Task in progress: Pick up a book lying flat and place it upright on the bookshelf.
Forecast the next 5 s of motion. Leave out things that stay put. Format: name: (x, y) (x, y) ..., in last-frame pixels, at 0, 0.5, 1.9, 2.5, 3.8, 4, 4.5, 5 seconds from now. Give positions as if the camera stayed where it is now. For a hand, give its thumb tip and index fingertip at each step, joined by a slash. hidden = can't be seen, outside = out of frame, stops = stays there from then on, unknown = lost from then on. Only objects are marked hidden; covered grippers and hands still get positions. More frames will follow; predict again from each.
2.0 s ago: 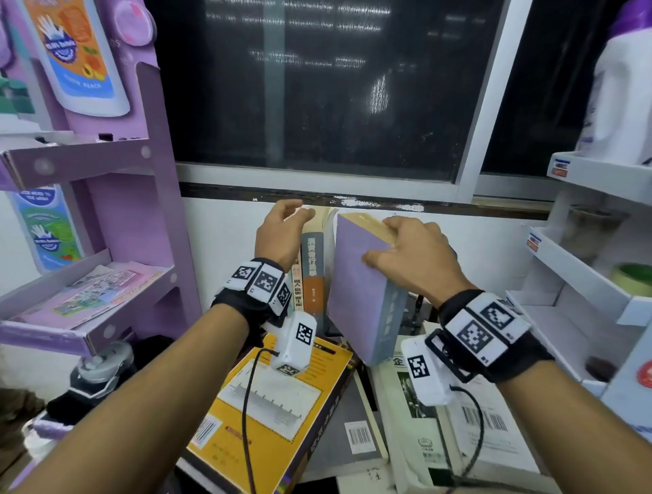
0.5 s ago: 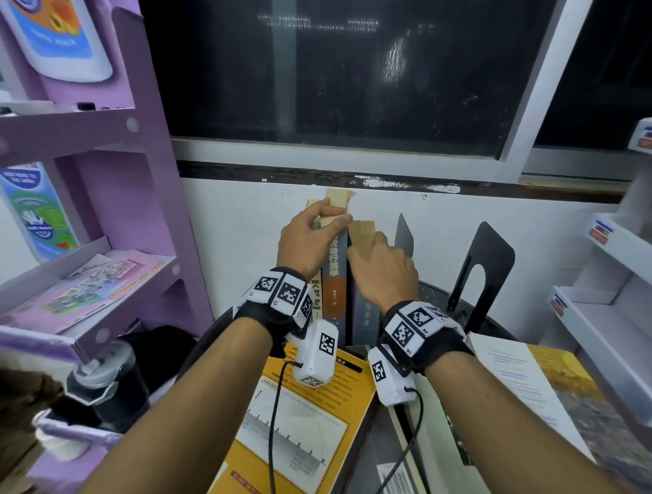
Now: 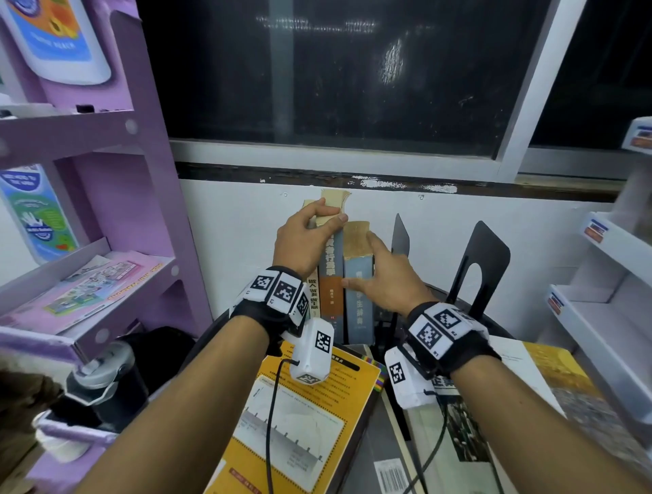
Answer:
white book with yellow and grey painting cover: (550, 397) (550, 397) (550, 397) (550, 397) (589, 456) (594, 456) (609, 397) (623, 419)
left hand: (346, 213)/(343, 210) (346, 213)/(342, 211) (351, 236)/(362, 231) (483, 324)/(459, 306) (508, 377)/(468, 331) (515, 376)/(476, 329) (532, 313)/(501, 253) (533, 304)/(507, 253)
right hand: (339, 280)/(365, 230) (338, 274)/(363, 231) (401, 305)/(403, 269) (542, 354)/(547, 322) (582, 404)/(572, 365) (583, 397)/(574, 348) (603, 350)/(617, 282) (602, 345)/(641, 288)

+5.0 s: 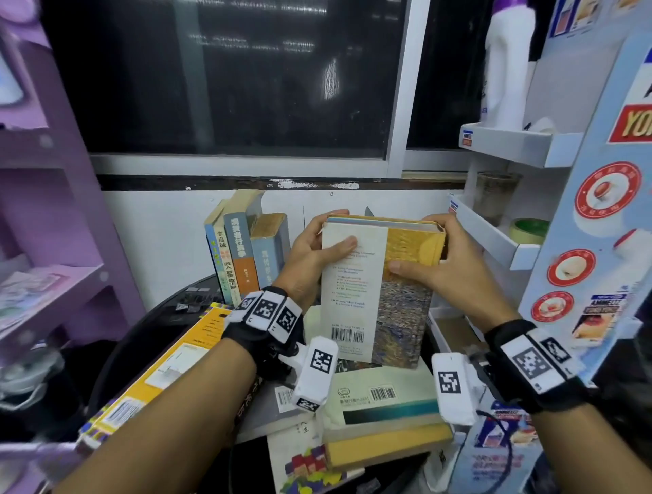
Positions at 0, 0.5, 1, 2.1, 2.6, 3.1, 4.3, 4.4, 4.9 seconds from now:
white book with yellow and grey painting cover: (377, 292) (359, 299) (325, 274) (300, 229) (288, 231) (285, 242) (290, 252) stops
left hand: (355, 244)/(348, 216) (335, 237)/(342, 225) (247, 198)/(245, 184) (262, 226)/(242, 195) (264, 226)/(245, 196) (266, 225)/(247, 196) (253, 245)/(233, 203) (255, 245)/(235, 204) (259, 245)/(242, 203)
right hand: (391, 263)/(417, 227) (367, 269)/(361, 221) (340, 233)/(348, 202) (308, 195)/(321, 172) (292, 192)/(303, 184) (283, 203)/(301, 196) (281, 260)/(292, 207) (281, 256)/(293, 205) (277, 253)/(284, 205)

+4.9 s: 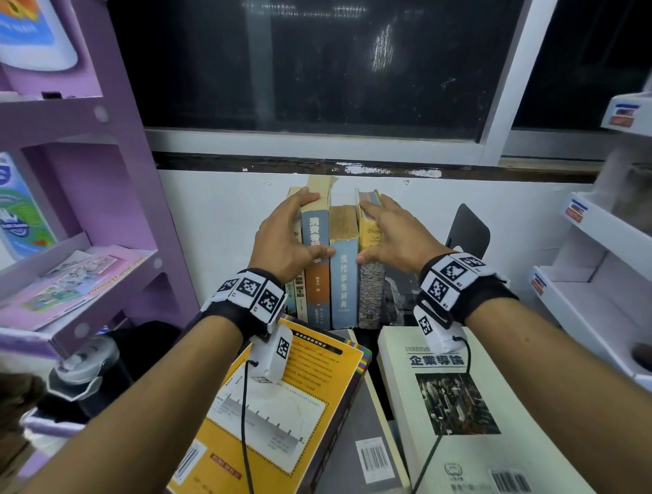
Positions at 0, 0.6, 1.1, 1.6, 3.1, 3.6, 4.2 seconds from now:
left hand: (335, 250)/(316, 196) (338, 248)/(320, 195) (340, 249)/(322, 193) (337, 251)/(316, 194) (291, 333)/(259, 309) (283, 370)/(274, 351) (271, 341)/(268, 329)
right hand: (353, 260)/(363, 198) (357, 272)/(355, 201) (354, 266)/(357, 201) (353, 265)/(357, 198) (309, 365)/(345, 328) (303, 377)/(344, 356) (307, 363)/(325, 342)

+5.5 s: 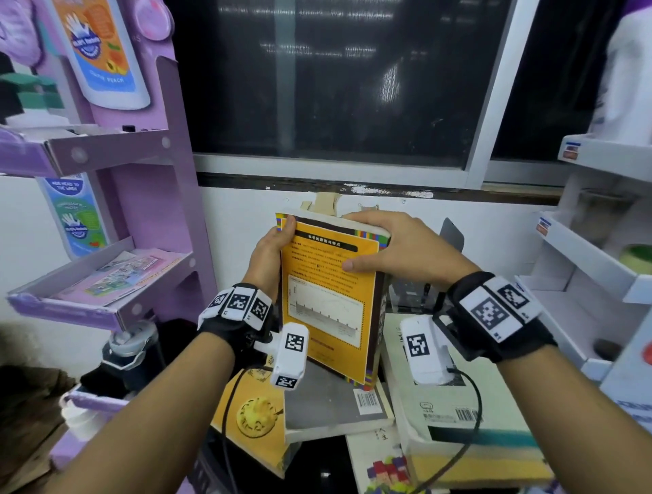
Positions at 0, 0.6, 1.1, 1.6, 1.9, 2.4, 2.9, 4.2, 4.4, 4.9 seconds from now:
orange-yellow book with black spine: (331, 295) (355, 289) (432, 267) (424, 247) (411, 236) (394, 246) (389, 253) (391, 254) stops
left hand: (290, 216)/(305, 229) (303, 202)/(312, 211) (362, 208)/(359, 200) (387, 219)/(377, 202) (391, 223)/(384, 207) (390, 248)/(383, 207) (391, 254)/(381, 214) (392, 248)/(380, 212) (391, 252)/(378, 217) (397, 280)/(386, 255)
right hand: (342, 260)/(337, 223) (366, 223)/(364, 198) (438, 195)/(446, 173) (426, 189)/(440, 169) (414, 187)/(425, 178) (395, 205)/(400, 201) (386, 205)/(388, 208) (385, 216)/(392, 204) (387, 224)/(395, 207) (425, 277)/(436, 267)

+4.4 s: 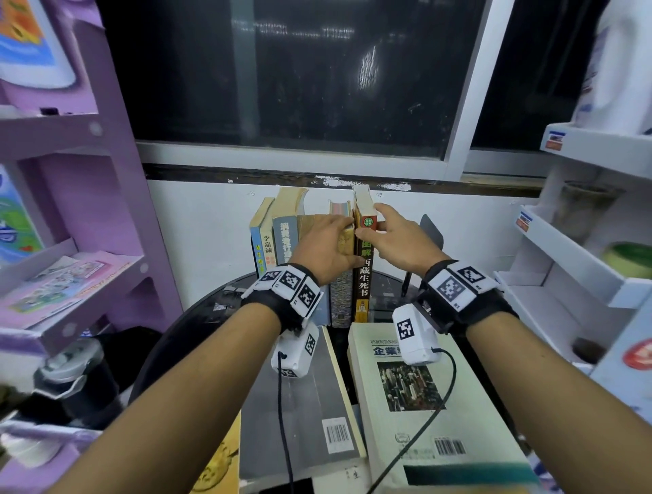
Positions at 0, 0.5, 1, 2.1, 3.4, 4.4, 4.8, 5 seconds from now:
pale green book with cover photo: (418, 397) (418, 397) (418, 392) (417, 385) (422, 328) (426, 343) (440, 307) (424, 283)
left hand: (363, 257)/(350, 216) (370, 290)/(357, 262) (386, 344)/(361, 338) (385, 362)/(361, 308) (375, 226)/(389, 228) (371, 220)/(377, 214) (382, 209)/(373, 191) (379, 213)/(372, 194)
right hand: (358, 226)/(367, 206) (401, 287)/(414, 273) (422, 350)/(443, 344) (448, 382)/(452, 351) (464, 280)/(463, 246) (453, 282)/(450, 235) (459, 246)/(460, 222) (441, 227)/(444, 212)

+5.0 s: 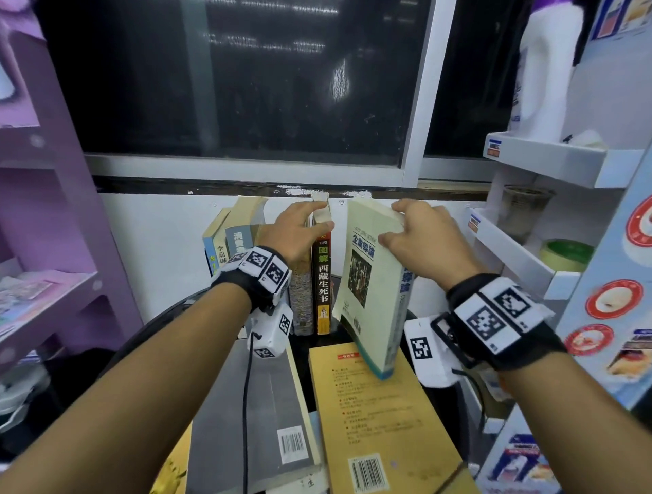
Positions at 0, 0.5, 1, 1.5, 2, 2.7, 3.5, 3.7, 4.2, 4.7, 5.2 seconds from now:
pale green book with cover photo: (375, 285) (346, 258) (335, 259) (333, 264) (332, 265) (331, 265) (331, 264) (331, 267) (325, 276) stops
left hand: (330, 220)/(325, 201) (327, 224)/(325, 212) (327, 226)/(325, 212) (325, 226)/(323, 211) (325, 226)/(323, 211) (325, 226)/(322, 211) (325, 229)/(325, 210) (319, 237)/(319, 214) (279, 268)/(280, 250) (247, 329)/(237, 315) (233, 375)/(214, 349)
right hand: (384, 230)/(389, 216) (352, 224)/(360, 208) (332, 223)/(337, 212) (328, 265)/(338, 210) (327, 264)/(334, 213) (327, 271)/(335, 212) (327, 267)/(336, 213) (327, 268)/(339, 216) (323, 275)/(337, 238) (268, 344)/(289, 311) (248, 380)/(277, 344)

